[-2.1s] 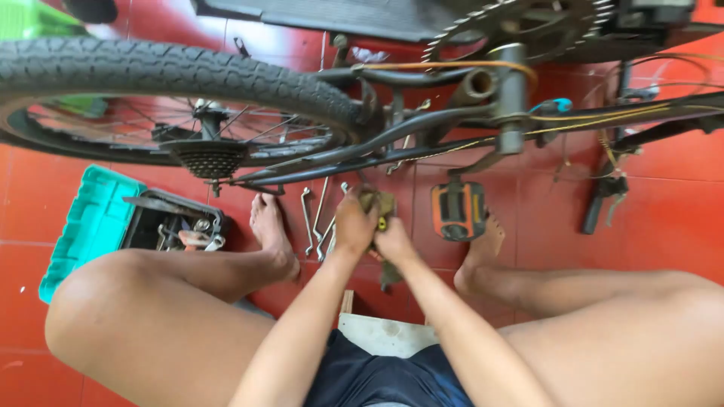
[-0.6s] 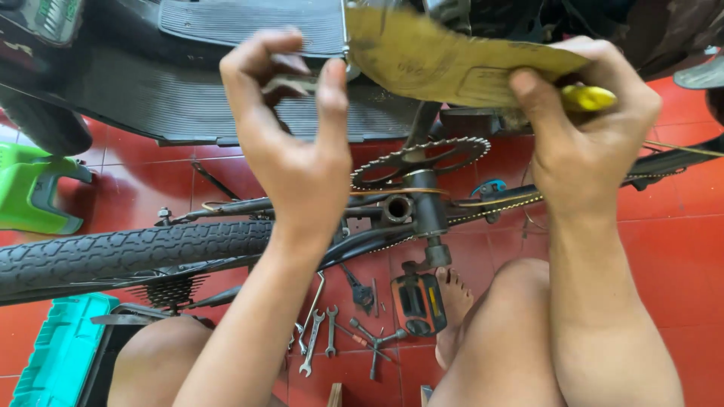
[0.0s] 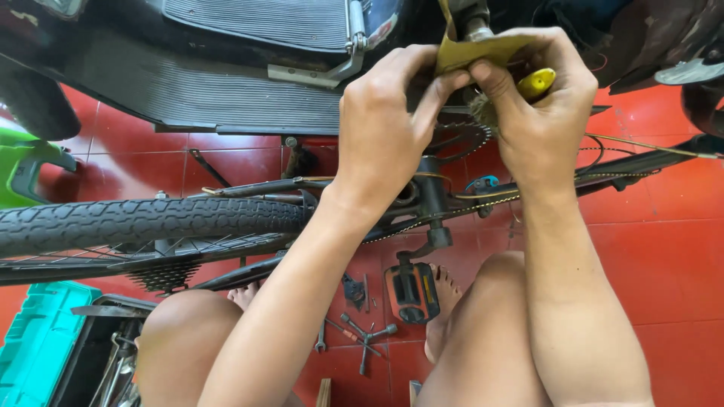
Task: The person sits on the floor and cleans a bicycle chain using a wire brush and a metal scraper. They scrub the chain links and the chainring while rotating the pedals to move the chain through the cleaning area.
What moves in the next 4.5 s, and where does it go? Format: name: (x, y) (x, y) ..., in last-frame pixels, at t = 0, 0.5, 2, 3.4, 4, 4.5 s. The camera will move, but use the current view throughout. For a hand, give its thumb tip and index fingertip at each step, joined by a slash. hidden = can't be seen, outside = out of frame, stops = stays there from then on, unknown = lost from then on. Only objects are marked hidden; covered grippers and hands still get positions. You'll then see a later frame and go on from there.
sandpaper strip with yellow back: (477, 49) (470, 100) (454, 81) (482, 73) (479, 105) (559, 101)
yellow-handled brush: (520, 90) (530, 102) (525, 81) (569, 78) (532, 113) (596, 147)
left hand: (459, 78)/(442, 54) (451, 95)/(445, 74) (394, 153)/(389, 138) (398, 154)/(390, 142) (400, 151)/(394, 140) (430, 116)/(403, 37)
right hand: (472, 67)/(498, 48) (512, 77)/(496, 65) (478, 98)/(480, 79) (524, 78)/(526, 78) (500, 125)/(497, 117) (628, 130)/(627, 99)

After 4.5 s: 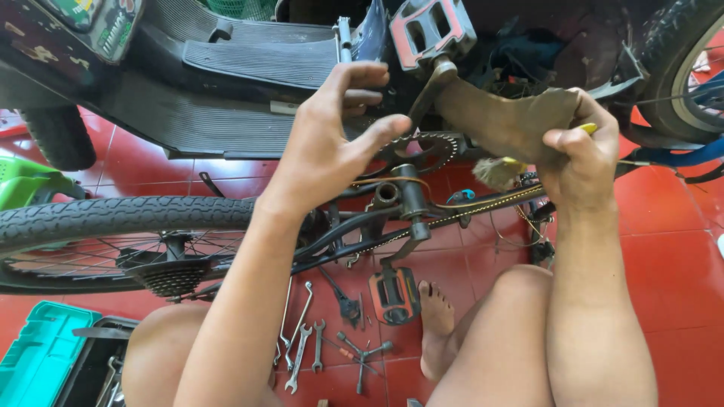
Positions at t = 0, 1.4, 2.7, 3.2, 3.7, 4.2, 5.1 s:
sandpaper strip with yellow back: (506, 120) (300, 128) (273, 105) (309, 94) (305, 99) (312, 106) (413, 112)
yellow-handled brush: (537, 153) (369, 77) (621, 71) (530, 98) (430, 175) (449, 114) (484, 104)
left hand: (404, 128)/(382, 74) (268, 124)/(265, 114) (242, 114)/(238, 112) (276, 112)/(281, 99) (285, 122)/(289, 96) (292, 129)/(290, 107) (376, 130)/(382, 123)
right hand: (558, 138)/(553, 115) (360, 91)/(370, 67) (695, 58)/(667, 78) (633, 69)/(582, 103) (468, 174)/(452, 185) (475, 113)/(473, 130) (441, 114)/(443, 108)

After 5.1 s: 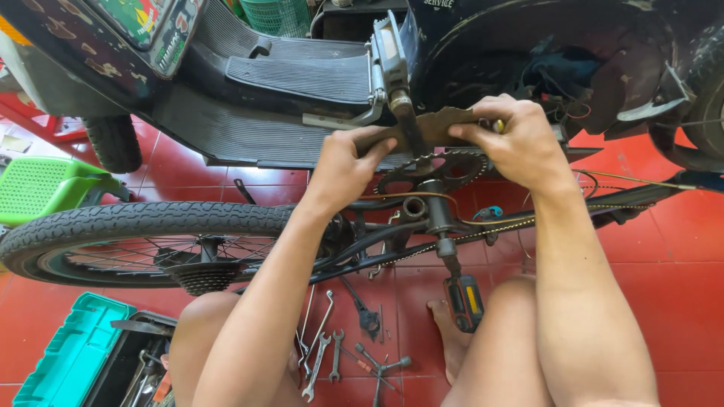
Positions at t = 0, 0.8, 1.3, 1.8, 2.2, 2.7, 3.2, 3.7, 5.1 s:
sandpaper strip with yellow back: (428, 129) (438, 118) (434, 125) (432, 125) (382, 141) (328, 117) (383, 129) (428, 132) (279, 100)
yellow-handled brush: (499, 123) (511, 118) (508, 125) (495, 134) (481, 146) (556, 132) (507, 190) (492, 174) (482, 129)
left hand: (391, 145)/(397, 138) (395, 153)/(383, 149) (394, 157)/(385, 152) (392, 170)/(380, 166) (347, 198)/(336, 197) (296, 169)/(288, 162) (341, 171)/(335, 164) (367, 186)/(346, 185) (258, 122)/(251, 129)
right hand: (456, 132)/(458, 126) (460, 116)/(466, 110) (456, 128)/(463, 121) (446, 136)/(446, 131) (428, 148)/(435, 137) (542, 106)/(536, 79) (637, 173)/(553, 168) (501, 181)/(517, 169) (523, 115)/(528, 103)

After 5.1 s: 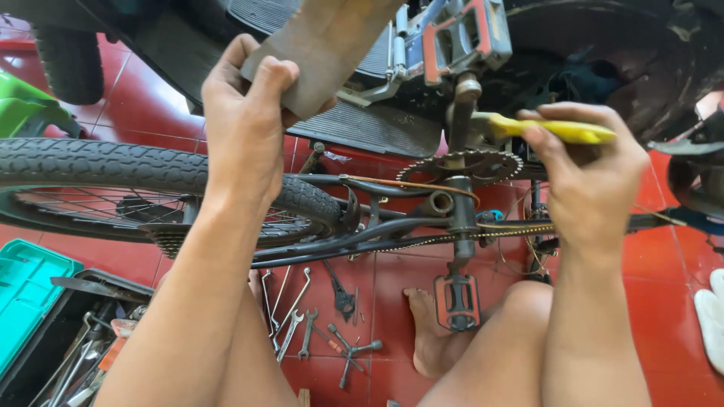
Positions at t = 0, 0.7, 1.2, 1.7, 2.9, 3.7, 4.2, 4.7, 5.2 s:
sandpaper strip with yellow back: (322, 47) (318, 48) (317, 44) (311, 40) (309, 37) (318, 30) (387, 59) (441, 144) (450, 135)
yellow-handled brush: (529, 129) (528, 130) (520, 127) (688, 113) (529, 131) (587, 141) (684, 123) (673, 189) (546, 165)
left hand: (292, 70)/(280, 77) (284, 70)/(276, 69) (281, 64)/(272, 65) (272, 64)/(263, 67) (273, 65)/(266, 72) (274, 63)/(262, 76) (343, 112)/(323, 111) (424, 164)/(411, 143) (430, 148)/(440, 127)
right hand: (578, 122)/(590, 110) (533, 133)/(543, 114) (523, 127)/(534, 112) (668, 113)/(695, 125) (514, 163)/(512, 169) (625, 132)/(624, 124) outside outside (491, 174)/(513, 135)

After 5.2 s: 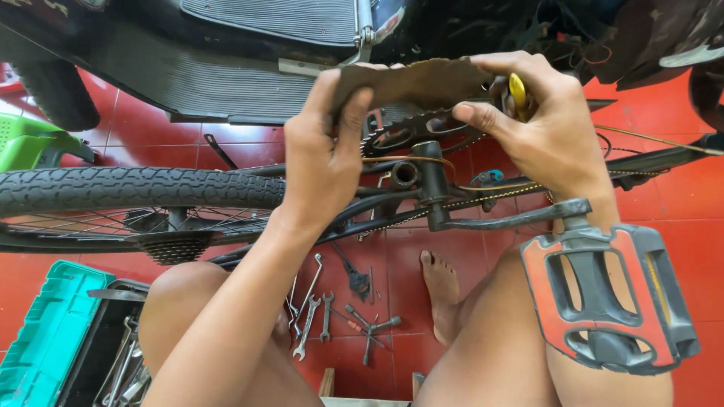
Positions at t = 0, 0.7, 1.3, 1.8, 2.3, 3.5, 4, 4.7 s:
sandpaper strip with yellow back: (413, 84) (386, 211) (341, 318) (339, 322) (339, 322) (339, 322) (339, 322) hidden
yellow-handled brush: (517, 93) (567, 130) (412, 285) (360, 286) (391, 258) (420, 278) (622, 243) (576, 96)
thin metal file: (372, 285) (372, 285) (372, 285) (372, 285) (356, 267) (353, 305) (386, 133) (524, 57)
left hand: (370, 97)/(376, 71) (324, 176)/(313, 118) (324, 298)/(329, 280) (302, 295)/(296, 278) (301, 303)/(297, 286) (387, 211)/(411, 203) (367, 59)/(406, 24) (452, 31)/(486, 28)
right hand: (457, 116)/(476, 66) (588, 74)/(568, 78) (419, 294)/(416, 283) (351, 285)/(352, 280) (382, 261)/(386, 262) (380, 258)/(375, 236) (636, 274)/(581, 234) (488, 78)/(519, 43)

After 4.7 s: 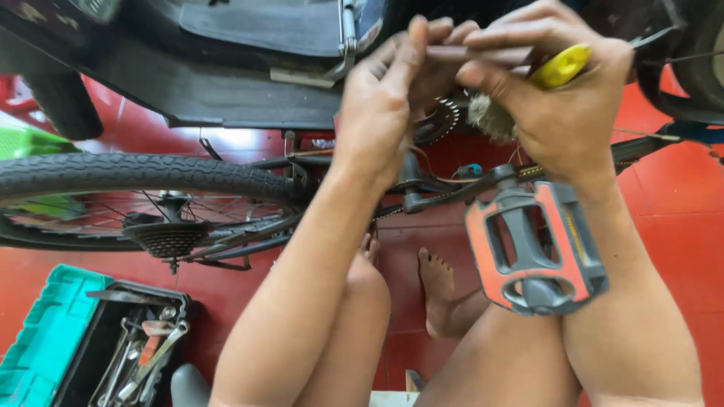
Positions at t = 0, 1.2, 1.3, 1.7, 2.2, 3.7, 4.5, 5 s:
yellow-handled brush: (532, 88) (474, 144) (473, 130) (472, 126) (470, 123) (467, 124) (563, 118) (468, 143)
thin metal file: (481, 54) (386, 112) (391, 101) (387, 102) (386, 98) (385, 105) (495, 88) (396, 116)
bicycle crankset with chainring and pedals: (424, 122) (394, 127) (393, 125) (388, 123) (384, 130) (378, 123) stops
left hand: (416, 35)/(450, 32) (384, 138)/(404, 124) (390, 135)/(399, 128) (380, 138)/(389, 129) (350, 152)/(337, 156) (360, 137)/(354, 136) (379, 132)/(380, 107) (381, 131)/(372, 121)
right hand: (453, 76)/(476, 43) (419, 170)/(410, 156) (425, 147)/(413, 136) (424, 149)/(406, 138) (425, 145)/(403, 133) (420, 148)/(400, 139) (497, 97)/(489, 97) (423, 158)/(408, 144)

